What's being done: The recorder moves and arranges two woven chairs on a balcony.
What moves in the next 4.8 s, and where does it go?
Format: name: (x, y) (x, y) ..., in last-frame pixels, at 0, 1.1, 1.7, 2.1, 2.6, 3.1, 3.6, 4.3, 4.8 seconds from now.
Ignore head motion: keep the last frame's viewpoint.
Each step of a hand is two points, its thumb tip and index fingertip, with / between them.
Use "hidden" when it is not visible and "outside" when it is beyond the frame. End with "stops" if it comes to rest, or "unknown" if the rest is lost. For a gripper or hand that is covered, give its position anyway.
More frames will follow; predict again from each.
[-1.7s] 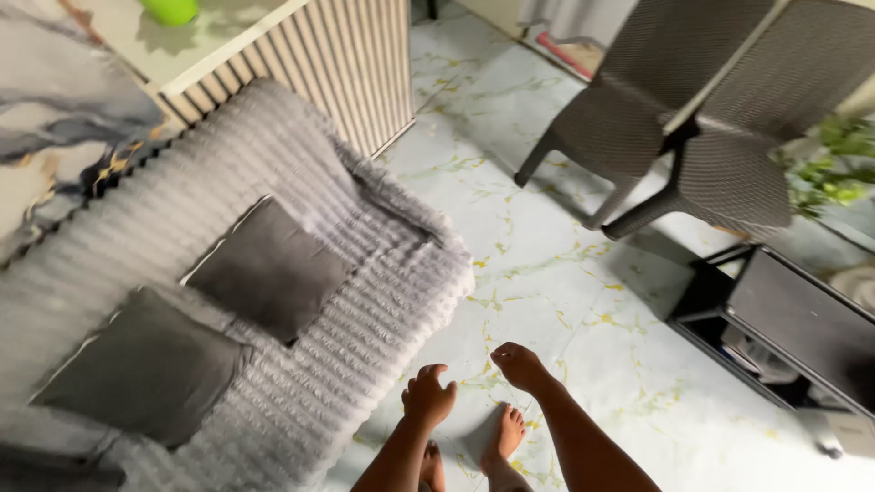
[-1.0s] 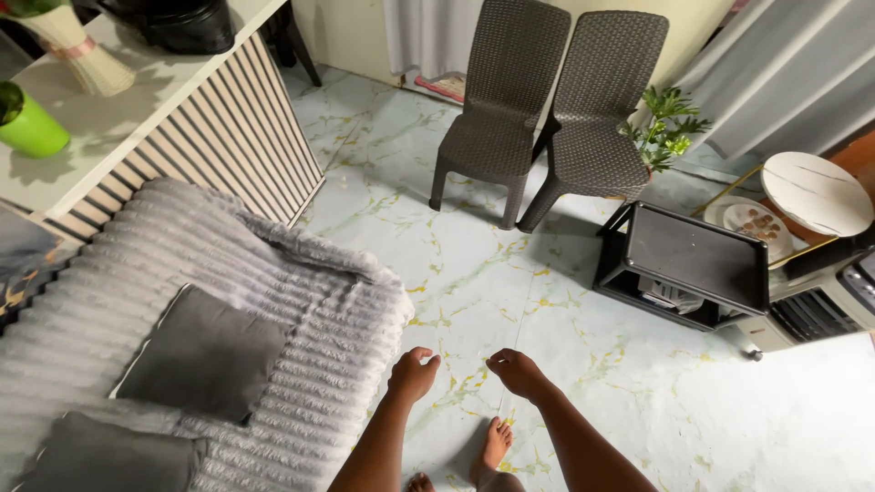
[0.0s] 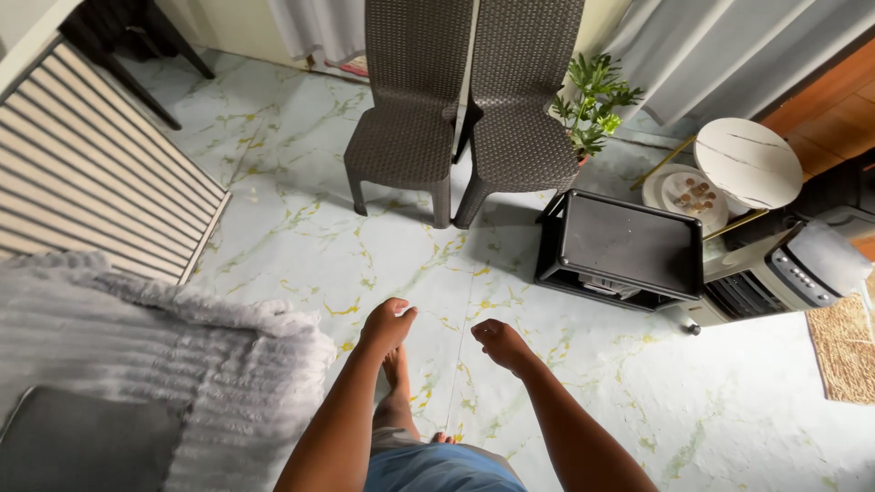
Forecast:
left hand: (413, 310)/(403, 305) (390, 160)/(384, 159) (382, 119)/(373, 121) (378, 67)/(373, 69) (387, 21)/(375, 10) outside outside outside outside
right hand: (477, 333)/(474, 333) (450, 180)/(451, 191) (448, 125)/(448, 134) (433, 74)/(444, 86) (417, 25)/(447, 31) outside outside outside outside

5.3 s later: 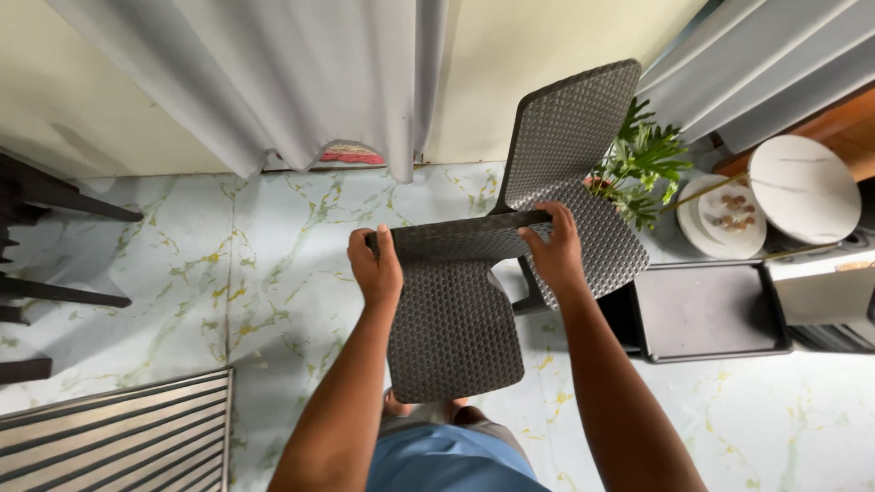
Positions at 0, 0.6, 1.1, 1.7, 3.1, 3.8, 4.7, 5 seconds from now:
dark brown woven plastic chair: (448, 279) (420, 288) (401, 277) (409, 285) (428, 324) (422, 371) (437, 386) (440, 385)
left hand: (386, 228)/(376, 237) (335, 197)/(336, 228) (445, 257)/(400, 243) (498, 334)/(442, 274) (522, 418)/(499, 355) outside outside outside
right hand: (521, 232)/(539, 208) (469, 271)/(502, 256) (451, 265)/(484, 275) (449, 261)/(478, 277) (506, 309)/(503, 304) (491, 438)/(494, 433) (560, 407)/(558, 392) (581, 424)/(577, 413)

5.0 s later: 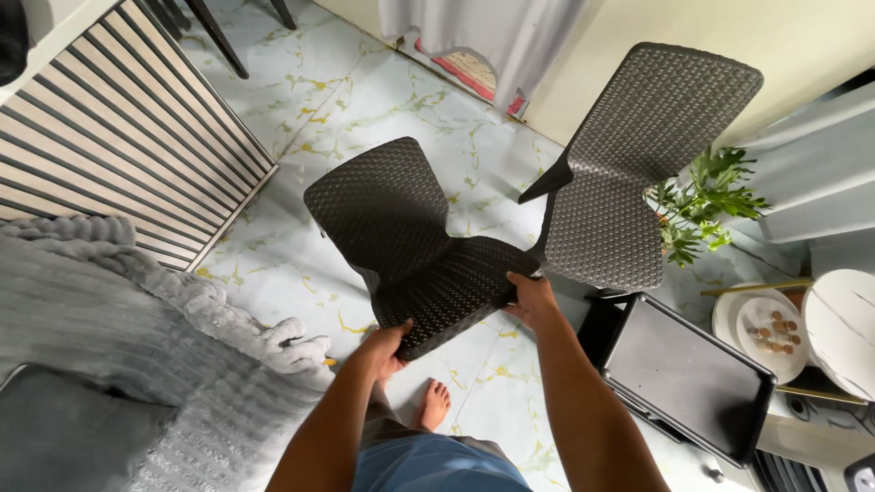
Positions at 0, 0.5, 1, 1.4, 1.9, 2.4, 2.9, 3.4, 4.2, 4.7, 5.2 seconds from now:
dark brown woven plastic chair: (417, 257) (413, 255) (409, 263) (410, 279) (406, 312) (403, 337) (403, 365) (408, 409) outside outside outside
left hand: (408, 319)/(410, 330) (376, 300)/(366, 318) (380, 309)/(371, 324) (382, 341)/(373, 351) (369, 384)/(360, 404) (367, 413)/(358, 421) (358, 439)/(355, 442) (352, 484)/(352, 486) outside outside outside
right hand: (509, 273)/(511, 274) (483, 297)/(493, 304) (494, 296)/(496, 303) (499, 326)/(499, 337) (487, 381)/(485, 391) (493, 427)/(487, 427) (491, 462)/(486, 462) outside outside outside outside

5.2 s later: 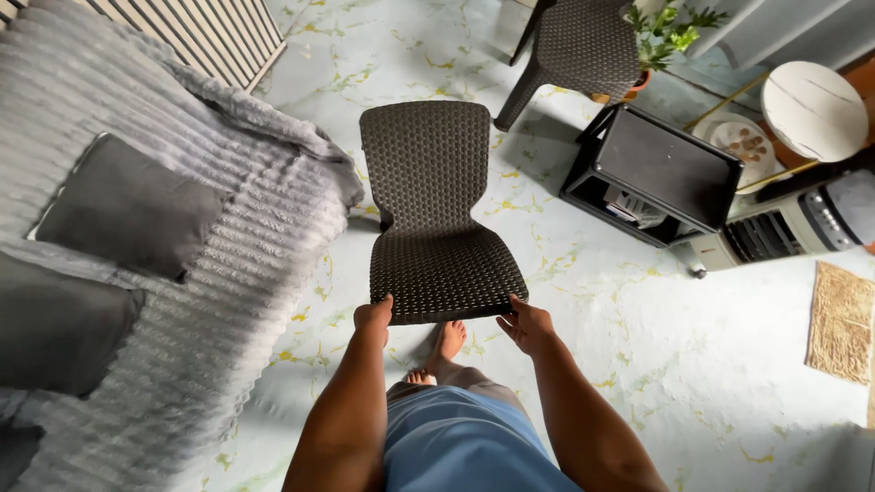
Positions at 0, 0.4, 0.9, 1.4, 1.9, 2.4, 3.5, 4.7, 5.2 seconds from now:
dark brown woven plastic chair: (431, 224) (425, 253) (427, 278) (442, 313) (454, 350) (457, 386) (466, 471) outside outside
left hand: (393, 293)/(385, 310) (381, 324)/(377, 344) (385, 352)/(375, 370) (398, 387)/(390, 402) (417, 433)/(415, 448) (423, 468)/(421, 477) outside outside outside
right hand: (514, 296)/(509, 299) (507, 331)/(503, 336) (512, 358)/(507, 362) (530, 388)/(525, 391) (551, 426)/(545, 430) (560, 458)/(555, 462) outside outside outside

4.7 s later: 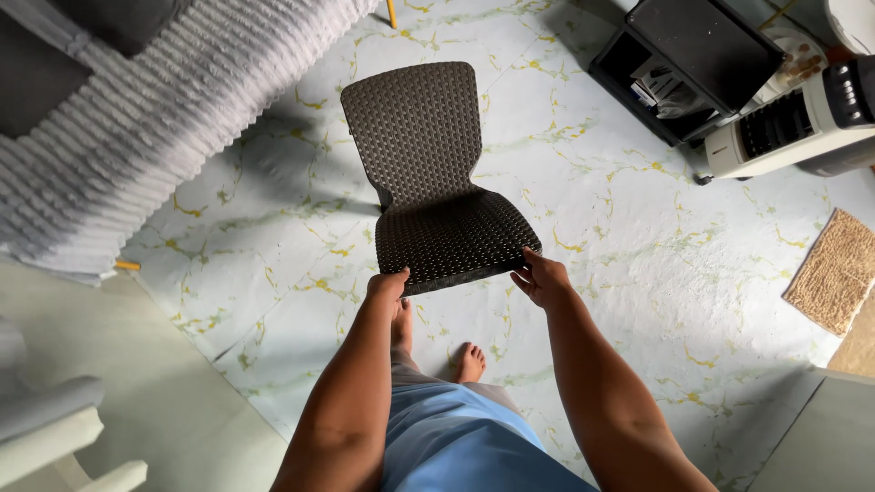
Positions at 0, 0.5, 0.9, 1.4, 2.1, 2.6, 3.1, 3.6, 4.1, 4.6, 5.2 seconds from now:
dark brown woven plastic chair: (431, 195) (444, 227) (450, 241) (447, 262) (449, 299) (454, 318) (455, 329) (471, 339) (495, 354) (509, 363) (520, 367)
left hand: (407, 268)/(402, 281) (433, 299)/(428, 323) (446, 311)/(442, 337) (448, 332)/(446, 353) (449, 368)/(442, 393) (451, 393)/(447, 416) (453, 404)/(445, 430) (479, 417)/(476, 436) (513, 426)/(511, 450) (532, 436)/(531, 459) (553, 444)/(551, 468)
right hand: (526, 249)/(522, 255) (549, 267)/(543, 270) (539, 282)/(533, 285) (537, 305)/(535, 311) (518, 357)/(514, 362) (523, 387)/(517, 391) (526, 401)/(521, 406) (552, 405)/(547, 409) (590, 416)/(587, 421) (610, 426)/(607, 431) (628, 421)/(624, 427)

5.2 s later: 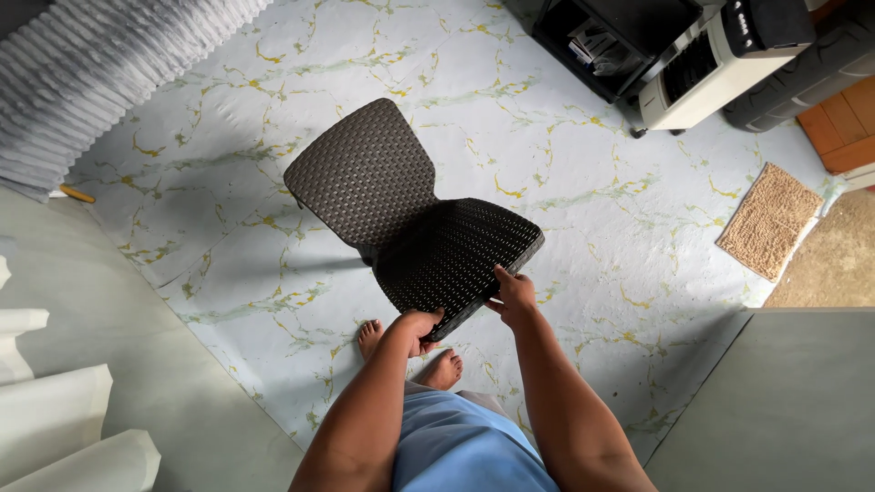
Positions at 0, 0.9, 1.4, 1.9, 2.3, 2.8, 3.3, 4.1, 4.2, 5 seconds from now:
dark brown woven plastic chair: (406, 225) (416, 238) (419, 234) (430, 238) (451, 239) (482, 246) (522, 263) (550, 258) (550, 251) (555, 259)
left hand: (442, 309)/(439, 330) (471, 326)/(471, 284) (462, 328)/(507, 283) (477, 321)/(524, 283) (516, 308)/(554, 272) (551, 308)/(588, 273) (592, 325)/(634, 283) (620, 322)/(677, 286) (619, 321)/(674, 284) (616, 305)/(667, 269)
right hand: (497, 266)/(497, 275) (507, 298)/(506, 309) (505, 305)/(499, 303) (490, 312)/(490, 315) (525, 302)/(522, 307) (564, 300)/(559, 308) (603, 317)/(599, 325) (626, 324)/(627, 351) (624, 321)/(624, 350) (598, 328)/(588, 362)

